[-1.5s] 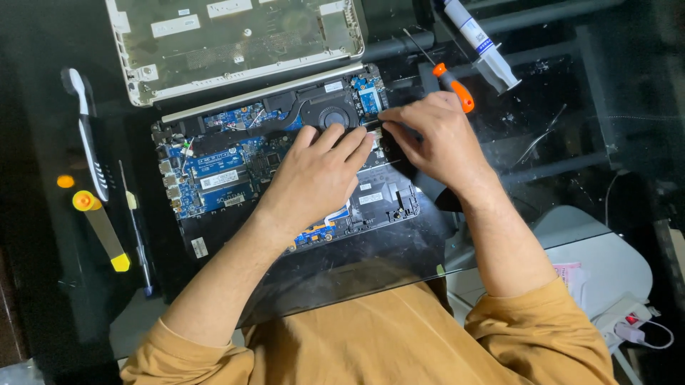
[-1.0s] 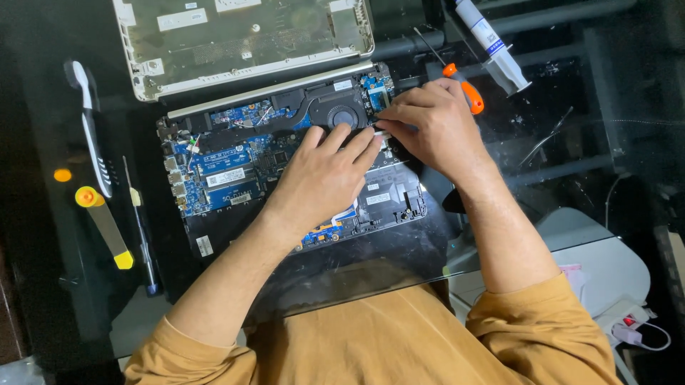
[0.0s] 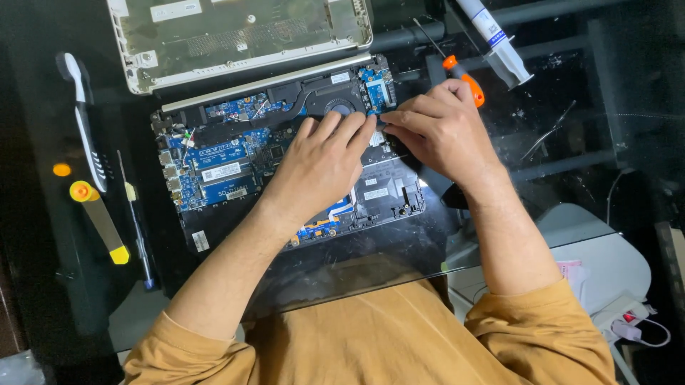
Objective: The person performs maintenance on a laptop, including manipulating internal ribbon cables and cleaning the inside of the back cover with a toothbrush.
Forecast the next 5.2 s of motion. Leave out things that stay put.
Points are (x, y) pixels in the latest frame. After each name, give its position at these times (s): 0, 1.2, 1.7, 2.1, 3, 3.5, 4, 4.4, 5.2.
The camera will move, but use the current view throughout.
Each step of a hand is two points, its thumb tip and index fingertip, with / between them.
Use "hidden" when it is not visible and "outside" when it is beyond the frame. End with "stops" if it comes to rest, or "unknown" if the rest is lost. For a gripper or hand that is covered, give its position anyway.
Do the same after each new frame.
left hand: (353, 151)/(375, 122) (354, 152)/(371, 128) (354, 151)/(369, 130) (308, 109)/(315, 85) (276, 151)/(278, 131) (285, 152)/(270, 111) stops
right hand: (390, 128)/(387, 122) (389, 125)/(386, 122) (388, 122)/(386, 117) (376, 120)/(381, 118) (371, 119)/(384, 99) (381, 127)/(387, 105) (370, 123)/(374, 113) (370, 122)/(374, 112) (397, 107)/(404, 99)

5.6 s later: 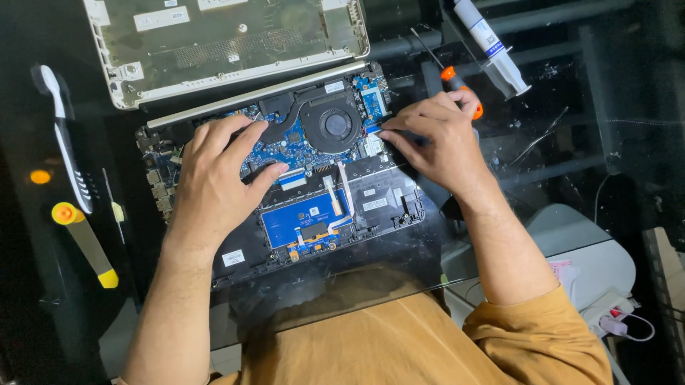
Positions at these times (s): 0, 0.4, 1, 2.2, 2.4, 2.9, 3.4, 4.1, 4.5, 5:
left hand: (282, 168)/(264, 123) (282, 169)/(264, 124) (283, 169)/(265, 124) (283, 170)/(263, 126) (282, 171)/(264, 126) (280, 169)/(265, 127) (234, 180)/(195, 135) (212, 256)/(166, 223) (204, 253)/(156, 216) (232, 250)/(184, 208)
right hand: (381, 133)/(387, 131) (371, 134)/(388, 132) (373, 132)/(388, 133) (399, 128)/(374, 125) (404, 120)/(388, 121) (404, 131)/(388, 105) (391, 136)/(390, 110) (391, 134)/(403, 134) (387, 131)/(392, 118) (359, 180)/(351, 121)

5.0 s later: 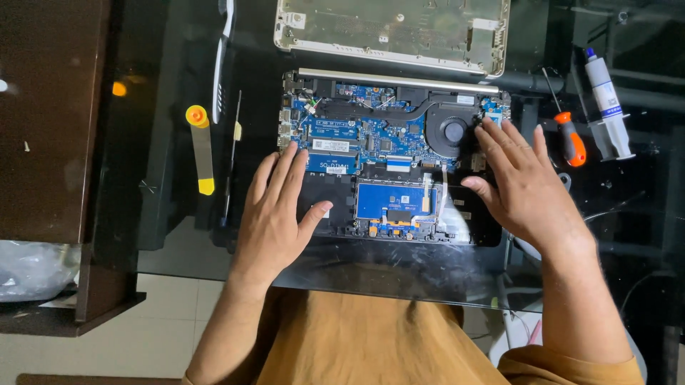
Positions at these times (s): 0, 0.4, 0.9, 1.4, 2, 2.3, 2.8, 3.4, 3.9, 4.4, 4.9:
silver laptop back cover: (392, 25) (392, 25) (392, 25) (392, 25) (392, 25) (392, 25) (392, 25) (392, 25) (392, 25) (392, 25) outside
thin precision screwdriver with tape: (233, 156) (233, 156) (233, 156) (233, 156) (234, 159) (252, 79) (273, 45) (282, 48) (237, 176) (253, 174) (253, 174)
left hand: (330, 204)/(305, 152) (327, 202)/(305, 154) (328, 201)/(306, 153) (327, 202)/(306, 154) (234, 168)/(223, 167) (248, 97)/(241, 93) (271, 55)/(264, 44) (270, 56)/(273, 53) (244, 184)/(237, 177) (257, 150)/(239, 136) (294, 2)/(286, 20)
right hand: (464, 183)/(475, 129) (382, 159)/(380, 106) (369, 162)/(376, 120) (368, 176)/(376, 127) (498, 189)/(515, 213) (495, 178)/(514, 212) (495, 183)/(511, 214) (495, 181)/(511, 212) (537, 186)/(517, 194) (518, 162)/(544, 124) (500, 21)/(518, 24)

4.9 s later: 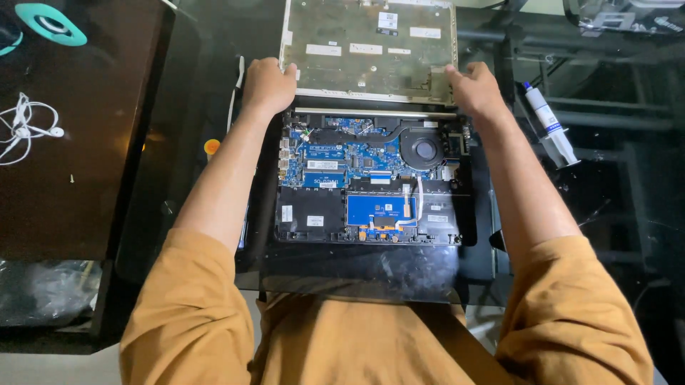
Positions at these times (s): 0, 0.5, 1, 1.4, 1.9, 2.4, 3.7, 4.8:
opened laptop with exposed motherboard: (376, 175) (376, 175) (376, 175) (376, 175) (376, 175) (389, 212) (305, 67) (305, 67)
silver laptop back cover: (368, 48) (369, 50) (392, 142) (406, 134) (437, 117) (416, 121) (435, 116) (418, 122)
white and black toothbrush: (234, 96) (234, 96) (234, 96) (237, 96) (312, 223) (392, 240) (256, 128) (315, 180)
left hand: (290, 63)/(284, 76) (271, 68)/(278, 76) (269, 182)/(270, 165) (245, 115)/(233, 99) (287, 195)/(290, 194) (379, 234)/(395, 207) (252, 145)/(250, 114) (288, 187)/(310, 176)
right hand: (448, 66)/(466, 68) (470, 73)/(458, 74) (497, 156)/(477, 161) (509, 164)/(492, 161) (533, 157)/(518, 142) (524, 158)/(504, 149) (530, 164)/(520, 147) (506, 164)/(493, 161)

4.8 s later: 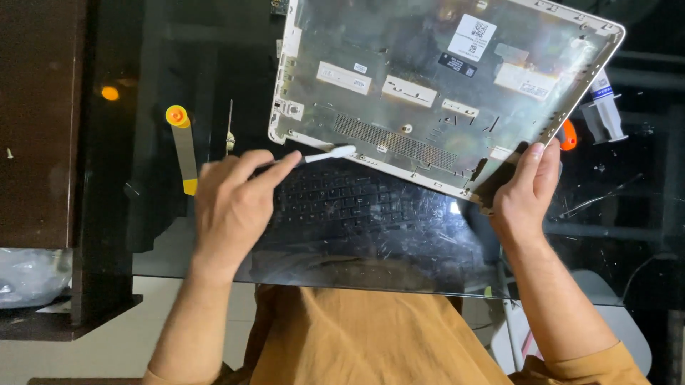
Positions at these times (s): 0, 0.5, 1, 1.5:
silver laptop back cover: (433, 83) (400, 68) (406, 67) (408, 67)
white and black toothbrush: (303, 159) (358, 163) (305, 139) (327, 140)
left hand: (270, 166)/(296, 155) (326, 159)/(351, 162) (273, 137)/(301, 142) (297, 138)/(322, 144)
right hand: (540, 145)/(523, 139) (514, 109)/(506, 103) stops

